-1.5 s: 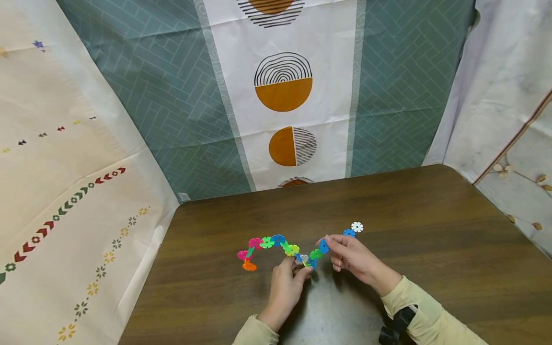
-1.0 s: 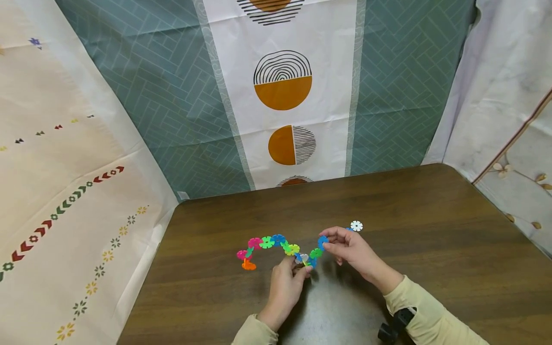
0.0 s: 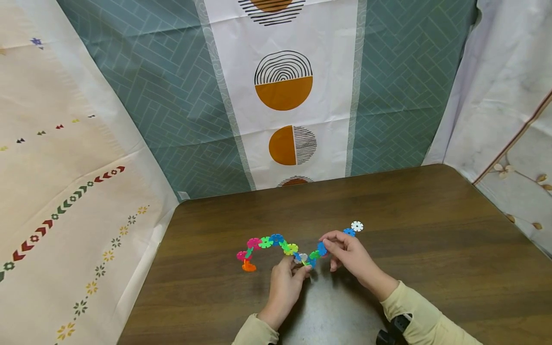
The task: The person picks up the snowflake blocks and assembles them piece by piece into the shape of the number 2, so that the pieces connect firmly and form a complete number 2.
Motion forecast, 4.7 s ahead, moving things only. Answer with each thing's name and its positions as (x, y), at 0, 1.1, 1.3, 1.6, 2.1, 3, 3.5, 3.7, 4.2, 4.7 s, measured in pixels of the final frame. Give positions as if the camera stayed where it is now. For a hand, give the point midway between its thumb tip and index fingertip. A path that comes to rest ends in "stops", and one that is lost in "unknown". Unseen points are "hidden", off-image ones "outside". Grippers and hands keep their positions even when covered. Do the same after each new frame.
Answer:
multicolored snowflake block chain: (283, 243) (284, 245) (284, 245) (280, 246) (274, 244) stops
blue snowflake block: (322, 248) (320, 250) (320, 251) (316, 247) (312, 246) (308, 245) (310, 246) stops
blue snowflake block: hidden hidden hidden hidden (345, 243) (327, 240) (317, 236) stops
left hand: (306, 265) (306, 266) (306, 267) (303, 267) (299, 268) stops
right hand: (320, 242) (316, 252) (317, 252) (326, 244) (341, 245) (325, 241) (316, 237) (314, 237) (309, 238) (307, 245)

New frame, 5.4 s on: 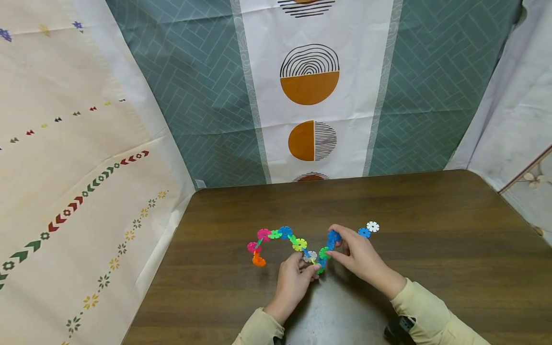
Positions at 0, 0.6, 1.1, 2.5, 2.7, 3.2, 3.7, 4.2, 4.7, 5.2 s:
right hand: (326, 242) (325, 243) (328, 244) (329, 244) (329, 245) (328, 238) (337, 234) (337, 235) (332, 237) (328, 245)

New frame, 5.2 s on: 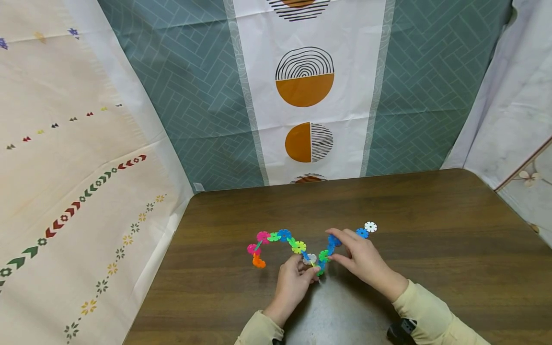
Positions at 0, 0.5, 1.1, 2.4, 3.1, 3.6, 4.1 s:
right hand: (326, 246) (325, 246) (325, 244) (345, 240) (352, 243) (349, 231) (339, 226)

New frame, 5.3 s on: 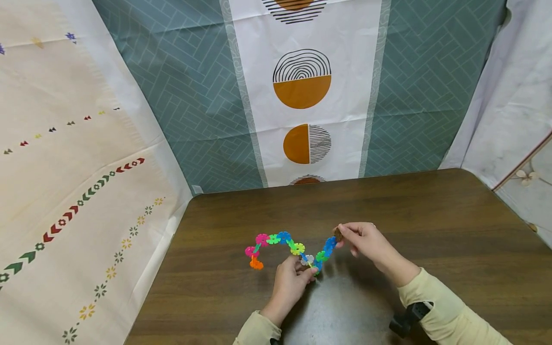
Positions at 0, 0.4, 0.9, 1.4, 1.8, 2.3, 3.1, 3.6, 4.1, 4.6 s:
blue snowflake block: (328, 250) (327, 251) (327, 253) (326, 250) (326, 252) (327, 252) (326, 235) (329, 241) (328, 245) (326, 247)
blue snowflake block: (331, 242) (330, 244) (331, 245) (331, 243) (330, 244) (331, 244) (331, 226) (334, 233) (333, 238) (333, 239)
brown snowflake block: (337, 233) (338, 234) (339, 237) (341, 234) (338, 235) (338, 235) (335, 243) (347, 246) (347, 244) (349, 237)
left hand: (311, 268) (311, 267) (309, 267) (308, 265) (309, 267) (310, 267) (315, 256) (316, 263) (314, 266) (311, 266)
right hand: (334, 232) (334, 240) (337, 243) (337, 240) (337, 240) (337, 241) (333, 245) (343, 248) (345, 244) (346, 239)

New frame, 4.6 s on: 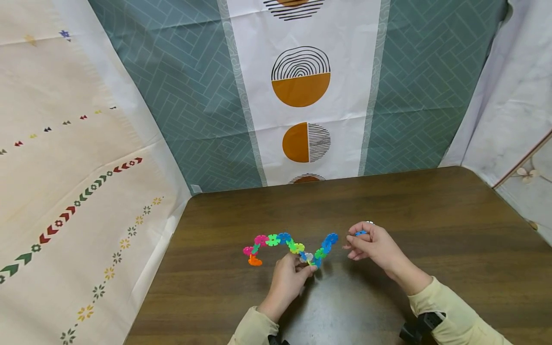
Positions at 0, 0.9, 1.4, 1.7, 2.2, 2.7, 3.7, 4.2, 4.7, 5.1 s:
brown snowflake block: (348, 237) (342, 233) (340, 233) (340, 233) (338, 233) (339, 233) (339, 234) (336, 235) stops
right hand: (346, 239) (342, 230) (337, 230) (337, 229) (335, 233) (336, 229) (337, 239) (334, 241) stops

